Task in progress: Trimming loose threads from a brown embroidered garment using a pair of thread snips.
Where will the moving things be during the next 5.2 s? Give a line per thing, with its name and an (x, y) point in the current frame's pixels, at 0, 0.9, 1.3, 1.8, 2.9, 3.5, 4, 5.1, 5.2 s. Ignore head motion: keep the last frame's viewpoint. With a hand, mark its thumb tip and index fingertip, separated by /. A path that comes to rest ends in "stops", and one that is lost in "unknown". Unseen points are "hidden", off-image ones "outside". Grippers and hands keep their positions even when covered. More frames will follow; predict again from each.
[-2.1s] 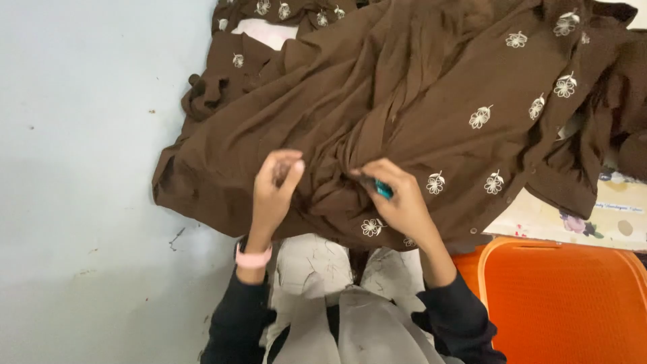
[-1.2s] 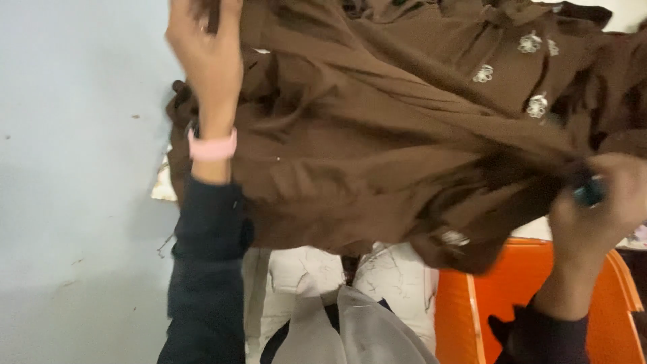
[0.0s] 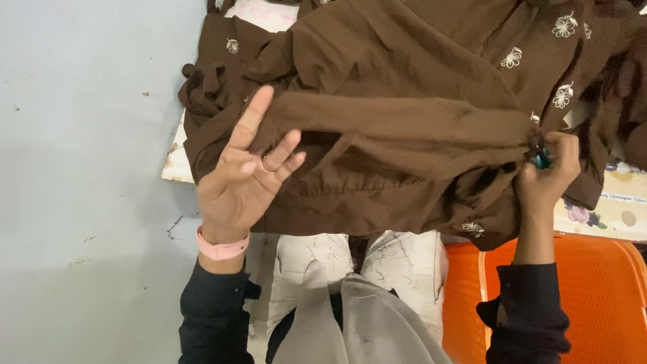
brown embroidered garment: (404, 111) (394, 114) (384, 114) (378, 125) stops
teal thread snips: (539, 154) (568, 147) (524, 197) (352, 221) (355, 214) (355, 215) (363, 216) (399, 248) (403, 287)
left hand: (257, 165)/(264, 95) (315, 177)/(319, 148) (311, 194)/(315, 162) (313, 205)/(308, 177) (327, 213)/(322, 186) (325, 213)/(316, 185) (325, 212)/(318, 187) (338, 208)/(322, 178) (310, 189)/(292, 164)
right hand: (538, 164)/(545, 145) (561, 156)/(572, 131) (510, 193)/(523, 189) (336, 227)/(345, 206) (341, 212)/(347, 199) (345, 211)/(347, 204) (353, 211)/(358, 200) (374, 249)/(374, 252) (371, 293)/(375, 297)

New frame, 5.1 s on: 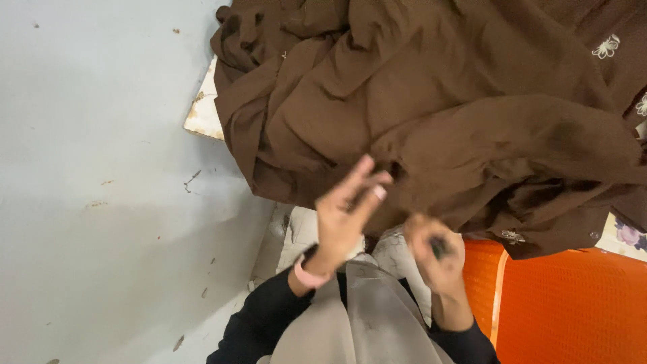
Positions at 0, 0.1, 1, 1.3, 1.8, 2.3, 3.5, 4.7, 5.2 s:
teal thread snips: (438, 246) (441, 289) (407, 220) (418, 221) (419, 232) (416, 222) (414, 225) (467, 221) (464, 257)
left hand: (379, 192)/(367, 156) (349, 166)/(332, 135) (368, 201)/(352, 162) (369, 201)/(351, 162) (377, 210)/(356, 168) (401, 221)/(384, 176) (380, 229)/(384, 229) (385, 227)/(393, 195) (401, 229)/(404, 212)
right hand: (411, 242)/(408, 245) (403, 289)/(408, 295) (397, 216)/(402, 206) (407, 218)/(421, 209) (394, 206)/(401, 194) (401, 200)/(391, 203) (397, 218)/(402, 213) (447, 213)/(446, 210) (443, 232)/(449, 232)

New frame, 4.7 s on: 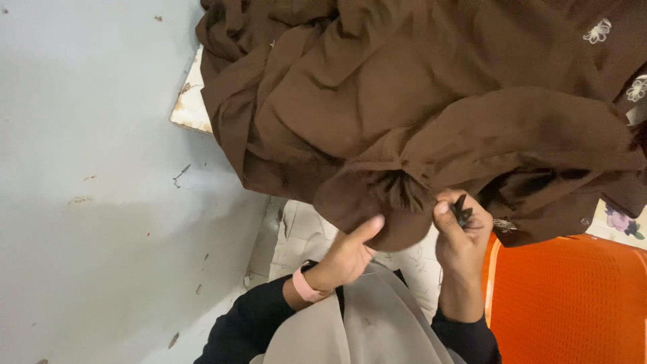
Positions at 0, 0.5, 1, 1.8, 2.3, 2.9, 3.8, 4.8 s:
teal thread snips: (460, 211) (457, 247) (460, 302) (440, 226) (444, 232) (462, 232) (453, 222) (462, 230)
left hand: (378, 219)/(386, 186) (394, 221)/(397, 204) (377, 204)/(377, 178) (331, 177)/(329, 170) (402, 220)/(395, 189) (382, 214)/(384, 195) (392, 220)/(389, 190) (401, 227)/(393, 203)
right hand: (440, 203)/(439, 201) (436, 223)/(442, 223) (424, 286)/(421, 290) (413, 212)/(433, 185) (411, 215)/(437, 195) (436, 217)/(448, 212) (434, 224)/(442, 210) (432, 216)/(443, 218)

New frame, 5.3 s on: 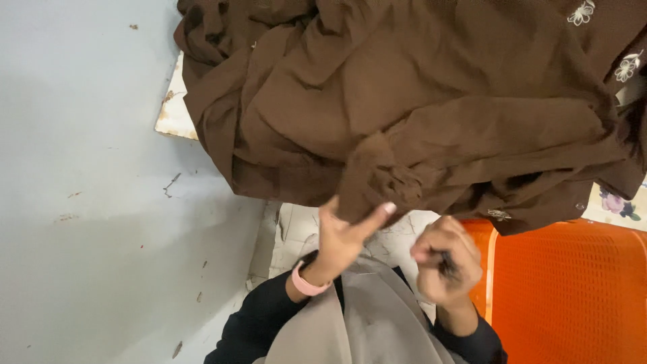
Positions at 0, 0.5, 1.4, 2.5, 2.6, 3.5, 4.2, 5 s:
teal thread snips: (446, 263) (398, 236) (439, 259) (450, 282) (433, 255) (419, 228) (412, 262) (408, 223)
left hand: (395, 209)/(387, 194) (388, 221)/(383, 211) (327, 185)/(338, 163) (377, 207)/(374, 196) (377, 209)/(376, 202) (371, 212)/(371, 194) (369, 212)/(364, 200) (369, 207)/(371, 204)
right hand: (420, 242)/(411, 249) (411, 211)/(399, 213) (433, 253)/(424, 247) (432, 249)/(420, 252) (411, 230)/(406, 228) (411, 221)/(421, 222) (390, 272)/(395, 254) (401, 217)/(405, 215)

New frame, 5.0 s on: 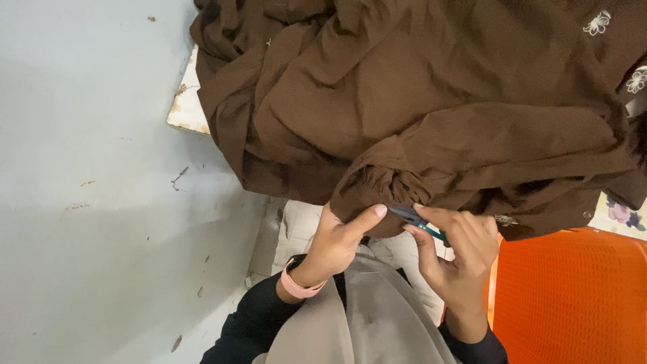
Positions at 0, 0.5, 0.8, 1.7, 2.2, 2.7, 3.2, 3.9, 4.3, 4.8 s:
teal thread snips: (421, 223) (416, 250) (406, 246) (413, 220) (427, 228) (459, 222) (449, 235) (476, 244) (458, 239) (447, 236)
left hand: (381, 206)/(384, 204) (388, 216)/(386, 212) (385, 225)/(368, 234) (387, 212)/(376, 221) (355, 195)/(370, 213) (372, 196)/(386, 190) (402, 211)/(381, 228) (410, 204)/(403, 194) (399, 203)/(398, 187) (403, 209)/(400, 221)
right hand: (413, 217)/(418, 215) (414, 223)/(413, 216) (417, 245)/(413, 222) (413, 214)/(416, 213) (416, 223)/(413, 219) (439, 205)/(447, 200) (424, 219)/(420, 220) (443, 240)/(460, 227) (446, 233)/(455, 230) (437, 227)/(446, 225)

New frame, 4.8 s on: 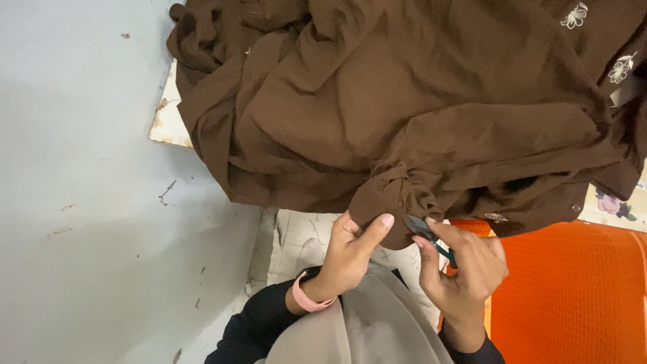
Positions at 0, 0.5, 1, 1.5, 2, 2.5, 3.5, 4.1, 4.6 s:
teal thread snips: (433, 240) (426, 234) (424, 232) (426, 229) (426, 232) (412, 230) (441, 226) (448, 242) (476, 215)
left hand: (387, 216)/(385, 227) (377, 215)/(383, 203) (387, 221)/(388, 236) (390, 223)/(399, 212) (391, 227)/(396, 207) (383, 229)/(393, 215) (385, 233)/(380, 224) (387, 236)/(384, 227) (386, 231)/(376, 236)
right hand: (422, 232)/(431, 229) (419, 228)/(430, 227) (415, 226)/(424, 222) (413, 223)/(422, 219) (414, 223)/(419, 223) (409, 227)/(416, 223) (422, 208)/(414, 211) (436, 214)/(417, 218) (476, 205)/(457, 198)

